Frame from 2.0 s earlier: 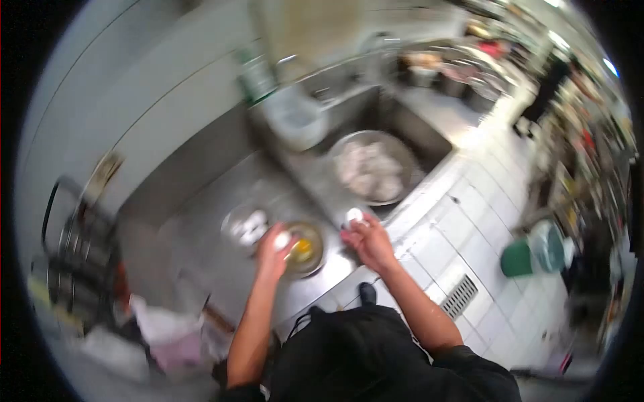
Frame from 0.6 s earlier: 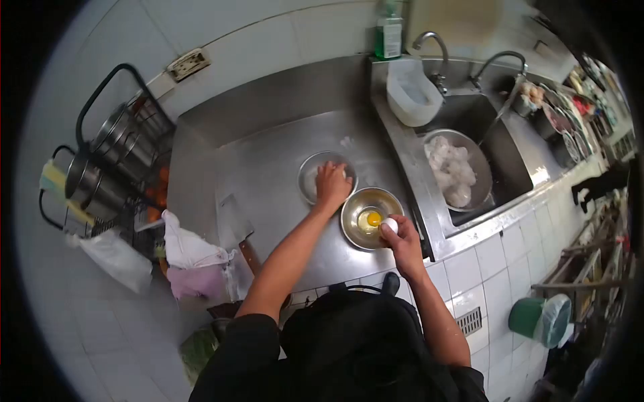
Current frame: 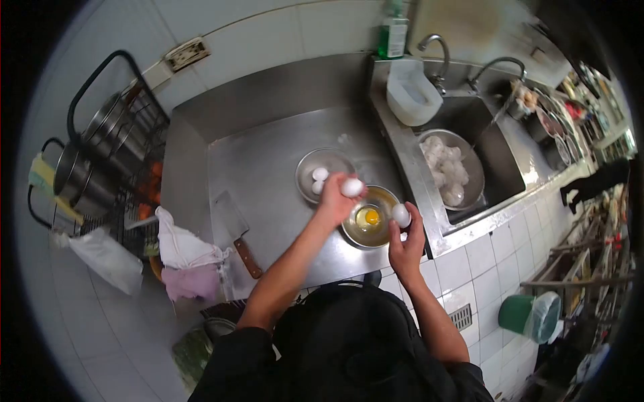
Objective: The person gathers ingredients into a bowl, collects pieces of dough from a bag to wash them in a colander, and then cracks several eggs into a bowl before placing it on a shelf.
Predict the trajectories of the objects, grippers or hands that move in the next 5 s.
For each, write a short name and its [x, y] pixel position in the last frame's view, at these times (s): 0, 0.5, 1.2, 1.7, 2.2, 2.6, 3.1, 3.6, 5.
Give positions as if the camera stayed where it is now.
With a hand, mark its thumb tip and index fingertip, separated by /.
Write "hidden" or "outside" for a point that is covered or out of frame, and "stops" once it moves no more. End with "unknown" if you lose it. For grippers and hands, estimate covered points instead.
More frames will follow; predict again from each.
white egg: [401, 214] [376, 212] [388, 207] hidden hidden hidden hidden [496, 273] [392, 205]
white egg: [351, 187] [369, 213] [368, 210] [374, 208] [427, 212] [503, 286] [564, 312] hidden hidden
white egg: [320, 174] [320, 174] [320, 174] [320, 174] [320, 174] [321, 175] [322, 177] [323, 178] [368, 213]
left hand: [344, 174]/[354, 175] [362, 199]/[372, 200] [373, 217]/[382, 200] [372, 217]/[382, 193] [421, 200]/[424, 197] [430, 202]/[422, 190] [339, 180]/[332, 175] [328, 187]/[324, 173] [365, 200]/[372, 201]
right hand: [393, 222]/[406, 205] [377, 219]/[381, 202] [380, 216]/[376, 208] [385, 212]/[382, 197] [425, 221]/[422, 213] [513, 278]/[510, 277] [574, 309]/[569, 308] [499, 275]/[497, 266] [391, 212]/[392, 198]

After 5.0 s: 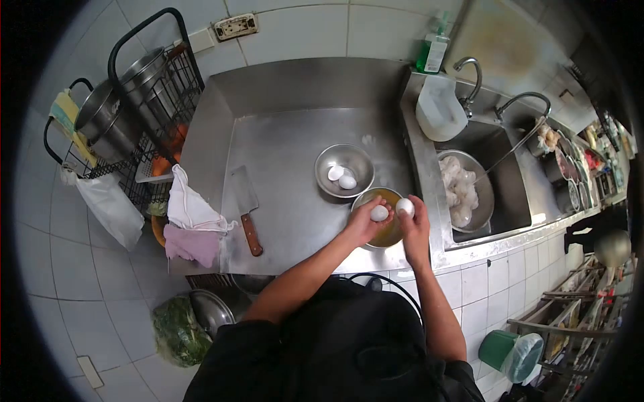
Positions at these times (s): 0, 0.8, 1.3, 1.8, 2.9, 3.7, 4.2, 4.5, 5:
white egg: [404, 207] hidden hidden [418, 232] hidden [469, 261] [418, 215] [415, 208] [407, 211]
white egg: [378, 213] [382, 214] [380, 213] [412, 210] [538, 348] hidden hidden hidden hidden
white egg: [335, 173] [335, 173] [335, 173] [335, 173] hidden hidden [379, 199] [387, 209] [380, 214]
left hand: [378, 199]/[385, 202] [382, 220]/[383, 207] [378, 221]/[380, 208] [412, 217]/[416, 204] [365, 187]/[364, 178] [350, 187]/[359, 182] [375, 184]/[386, 192] [382, 195]/[393, 198] [390, 202]/[393, 200]
right hand: [402, 213]/[406, 201] [387, 221]/[387, 211] [387, 223]/[387, 207] [422, 220]/[414, 209] [548, 349]/[544, 344] [467, 266]/[471, 252] [414, 224]/[428, 205] [405, 218]/[420, 200] [413, 211]/[406, 202]

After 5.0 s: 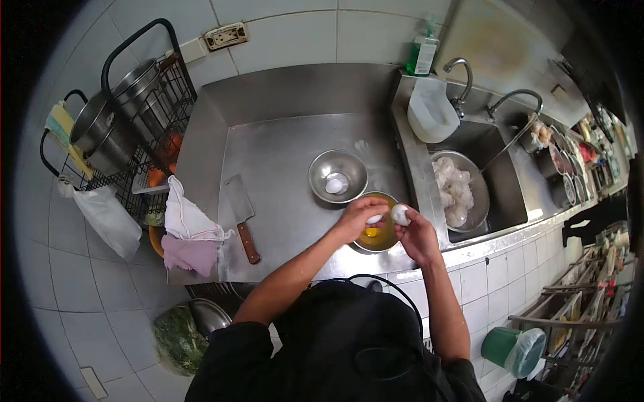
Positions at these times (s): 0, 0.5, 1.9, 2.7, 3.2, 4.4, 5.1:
white egg: [401, 214] hidden hidden [400, 221] [428, 231] [436, 242] hidden
white egg: [374, 218] [381, 221] [414, 219] hidden hidden hidden hidden
white egg: [334, 185] [334, 185] [334, 185] [334, 185] [334, 185] [350, 177] [377, 205]
left hand: [383, 206]/[387, 204] [377, 227]/[376, 219] [406, 215]/[403, 202] [405, 203]/[405, 207] [434, 213]/[431, 217] [354, 166]/[356, 173] [379, 203]/[387, 208]
right hand: [406, 214]/[399, 205] [383, 226]/[380, 221] [417, 230]/[417, 213] [552, 345]/[548, 344] [457, 251]/[459, 234] [431, 243]/[438, 231] [400, 242]/[415, 220]

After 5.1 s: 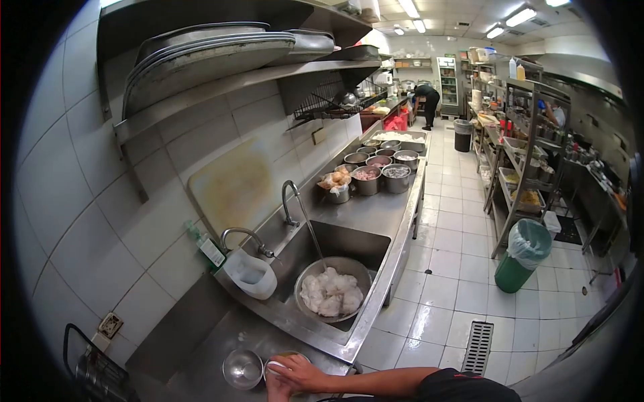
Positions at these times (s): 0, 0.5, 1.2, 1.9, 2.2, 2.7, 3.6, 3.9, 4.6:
white egg: hidden hidden hidden hidden hidden [417, 332] [408, 299] [352, 311] [290, 357]
white egg: [274, 365] [275, 371] [286, 370] [284, 368] [285, 356] [408, 322] hidden hidden hidden
left hand: [274, 363]/[282, 360] [267, 364]/[276, 359] [292, 376]/[289, 363] [286, 374]/[279, 358] [286, 359]/[280, 347] [359, 330]/[351, 318] [319, 348]/[314, 344] [303, 364]/[298, 359] [288, 362]/[282, 351]
right hand: [282, 380]/[270, 364] [278, 363]/[282, 361] [293, 372]/[288, 363] [294, 366]/[284, 360] [294, 359]/[289, 354] [414, 321]/[408, 321] [407, 300]/[406, 292] [354, 317]/[349, 305] [290, 350]/[288, 354]

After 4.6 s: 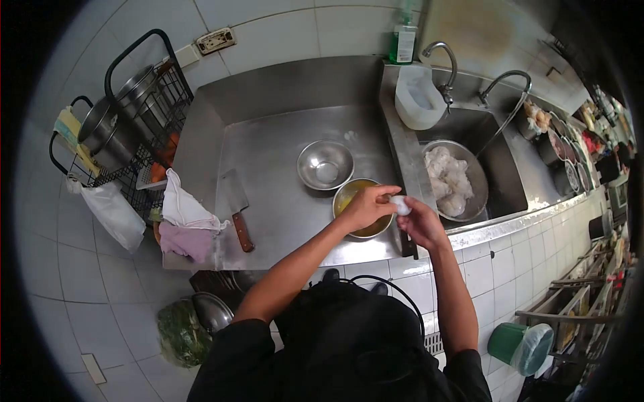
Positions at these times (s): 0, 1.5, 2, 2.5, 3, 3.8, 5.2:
white egg: [399, 205] [370, 200] [437, 214] [569, 334] hidden hidden hidden
egg yolk: hidden hidden hidden hidden hidden [348, 217] [366, 204]
left hand: [394, 209]/[397, 191] [366, 204]/[370, 189] [410, 195]/[406, 180] [363, 200]/[358, 193] [333, 212]/[330, 207] [333, 218]/[333, 208] [265, 218]/[264, 212]
right hand: [408, 200]/[400, 201] [376, 211]/[376, 190] [443, 224]/[442, 211] [564, 335]/[560, 331] [489, 238]/[482, 234] [345, 204]/[342, 209] [363, 186]/[359, 190]

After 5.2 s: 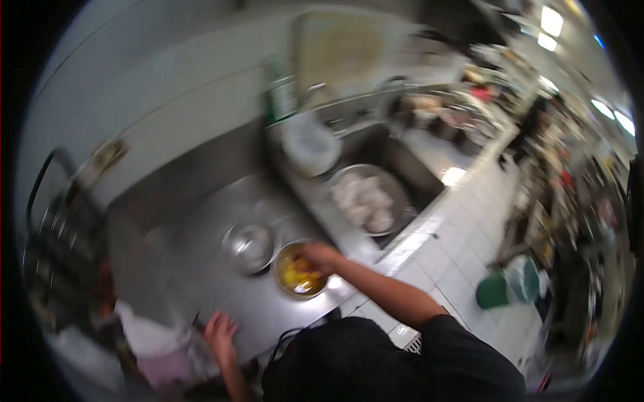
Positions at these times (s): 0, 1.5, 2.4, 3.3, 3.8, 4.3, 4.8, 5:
egg yolk: [302, 264] [252, 253] stops
egg yolk: hidden [295, 285] [289, 263] [246, 256] stops
egg yolk: hidden hidden hidden hidden hidden [299, 285] [285, 267] [264, 255]
left hand: [223, 318]/[219, 313] [139, 333]/[125, 335] stops
right hand: [293, 252]/[290, 257] [285, 277]/[285, 283] [277, 247]/[278, 254] [231, 238]/[233, 240] [280, 272]/[283, 275] [283, 278]/[286, 284] [271, 253]/[271, 263] [252, 236]/[252, 248]

